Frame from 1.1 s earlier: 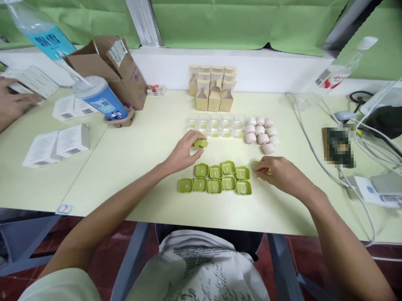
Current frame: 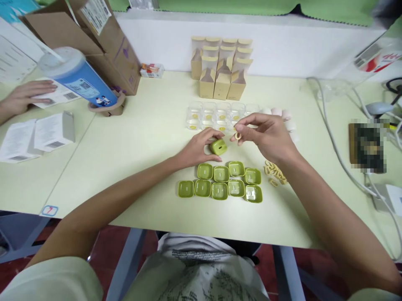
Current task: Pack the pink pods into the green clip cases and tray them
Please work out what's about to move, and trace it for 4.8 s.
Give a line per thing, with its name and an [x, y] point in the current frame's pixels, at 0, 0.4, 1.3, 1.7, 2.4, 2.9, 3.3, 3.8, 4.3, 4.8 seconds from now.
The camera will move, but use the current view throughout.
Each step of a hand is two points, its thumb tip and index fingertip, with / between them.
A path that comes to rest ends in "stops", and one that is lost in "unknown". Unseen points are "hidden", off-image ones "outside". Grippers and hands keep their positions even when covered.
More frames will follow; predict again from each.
green clip case: [219, 147] [220, 140] [219, 144] [219, 146] [222, 138] [225, 142] [228, 136] [227, 141] [230, 145] [228, 147]
small yellow clip: [237, 135] [242, 132] [222, 146] [222, 143] [222, 138] [225, 141] [228, 135] hidden hidden hidden
left hand: [225, 163]/[225, 140] [223, 150]/[228, 130] [226, 155]/[221, 135] [225, 158]/[222, 133] [224, 153]/[219, 122] [225, 155]/[224, 126] [215, 139]/[221, 130] [215, 141]/[218, 137] [219, 140]/[217, 143] [219, 140]/[215, 145]
right hand: [233, 128]/[236, 129] [237, 131]/[238, 126] [222, 144]/[218, 147] [222, 147]/[217, 155] [219, 143]/[221, 136] [220, 144]/[223, 139] [225, 137]/[226, 132] [223, 139]/[225, 135] [216, 146]/[226, 139] [216, 146]/[224, 141]

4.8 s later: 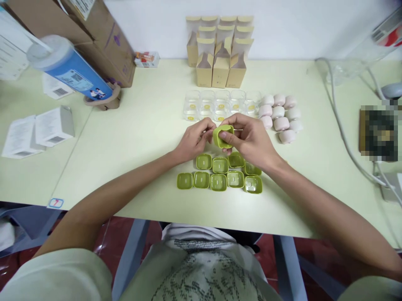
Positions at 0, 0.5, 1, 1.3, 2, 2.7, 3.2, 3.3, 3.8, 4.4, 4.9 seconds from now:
green clip case: [224, 136] [204, 128] [189, 129] [192, 126] [195, 125] [190, 122] stops
green clip case: [203, 161] [203, 161] [203, 161] [203, 161] [203, 161] [205, 155] [207, 146] [213, 138] [221, 139] [215, 140] [217, 134]
small yellow clip: hidden [201, 119] [189, 119] hidden hidden [191, 119] stops
small yellow clip: hidden hidden hidden hidden [269, 141] [241, 143] [237, 130] [237, 129] [224, 135] hidden hidden
left hand: [216, 130]/[212, 136] [203, 121]/[197, 126] [195, 121]/[185, 120] [195, 130]/[185, 130] [190, 127]/[186, 125] [196, 156]/[198, 154] [204, 152]/[213, 138] [209, 145]/[215, 133] [220, 148]/[223, 134] [218, 147]/[224, 136] [222, 144]/[223, 128]
right hand: [212, 135]/[221, 131] [227, 125]/[227, 115] [236, 120]/[235, 120] [268, 146]/[268, 144] [276, 143]/[271, 148] [244, 143]/[238, 145] [236, 131]/[233, 130] [234, 131]/[231, 131] [226, 137]/[221, 144] [224, 141]/[223, 148] [228, 138]/[219, 143]

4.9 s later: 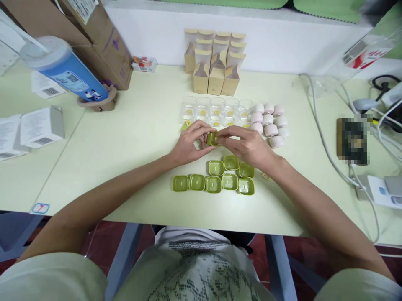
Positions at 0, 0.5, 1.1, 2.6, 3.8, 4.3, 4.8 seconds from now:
green clip case: [212, 139] [213, 141] [215, 135] [215, 144] [219, 149] [212, 129] [200, 132]
small yellow clip: hidden hidden [215, 135] [216, 144] hidden hidden [201, 125]
left hand: [217, 148]/[218, 133] [218, 151]/[220, 135] [216, 146]/[216, 129] [208, 140]/[209, 141] [208, 145]/[213, 148] [190, 124]/[188, 117] [176, 123]/[178, 117]
right hand: [222, 142]/[214, 147] [219, 144]/[213, 151] [215, 138]/[216, 129] [213, 144]/[211, 136] [209, 146]/[215, 143] [220, 133]/[212, 121] [206, 135]/[202, 134]

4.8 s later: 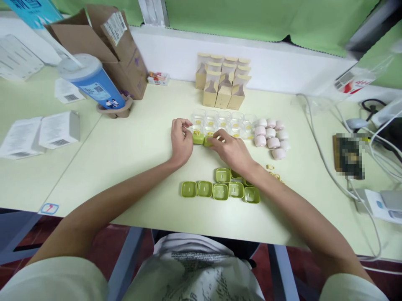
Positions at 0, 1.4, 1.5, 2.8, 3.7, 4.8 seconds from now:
green clip case: [222, 175] [222, 175] [222, 175] [219, 157] [219, 155] [216, 155]
green clip case: [205, 188] [205, 188] [205, 188] [204, 188] [206, 197] [206, 197]
left hand: [186, 132]/[189, 126] [213, 151]/[219, 156] [218, 155]/[221, 158] [220, 164]/[226, 149] [221, 162]/[226, 146] [222, 165]/[223, 146]
right hand: [214, 144]/[209, 142] [258, 155]/[261, 155] unknown

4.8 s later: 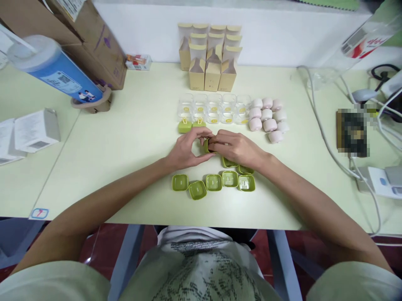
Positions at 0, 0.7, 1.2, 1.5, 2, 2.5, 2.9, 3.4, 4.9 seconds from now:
green clip case: [207, 145] [208, 142] [210, 135] [211, 138] [213, 137] [214, 142] [213, 146] [210, 147] [213, 128]
small yellow clip: hidden hidden [209, 134] [211, 137] hidden hidden hidden hidden [213, 122]
left hand: [214, 155]/[212, 134] [217, 158]/[210, 138] [214, 147]/[211, 127] [215, 149]/[212, 129] [212, 146]/[210, 128] [206, 141]/[209, 136] [204, 146]/[206, 142] [202, 146]/[206, 144] [203, 142]/[203, 148]
right hand: [215, 148]/[208, 152] [214, 144]/[210, 150] [208, 139]/[211, 128] [209, 141]/[213, 132] [208, 138]/[213, 131] [208, 139]/[211, 134] [206, 143]/[210, 138] [207, 146]/[208, 140] [220, 133]/[216, 130]

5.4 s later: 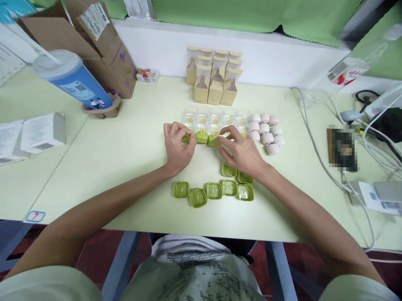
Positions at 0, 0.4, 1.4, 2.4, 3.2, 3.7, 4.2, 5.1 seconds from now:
green clip case: [229, 170] [229, 170] [229, 170] [215, 158] [212, 157] [212, 159] [214, 151] [215, 148]
small yellow clip: hidden hidden hidden [220, 156] hidden hidden hidden [215, 145]
left hand: [195, 133]/[192, 140] [193, 134]/[192, 140] [208, 165]/[223, 168] [216, 165]/[219, 151] [215, 163]/[218, 148] [216, 168]/[219, 151] [216, 162]/[214, 142] [216, 159]/[211, 143]
right hand: [220, 146]/[214, 143] [218, 149]/[216, 148] [255, 168]/[256, 165] [224, 156]/[218, 159] [223, 157]/[221, 163] [219, 160]/[217, 167] [220, 153]/[214, 158] [212, 149]/[211, 139]

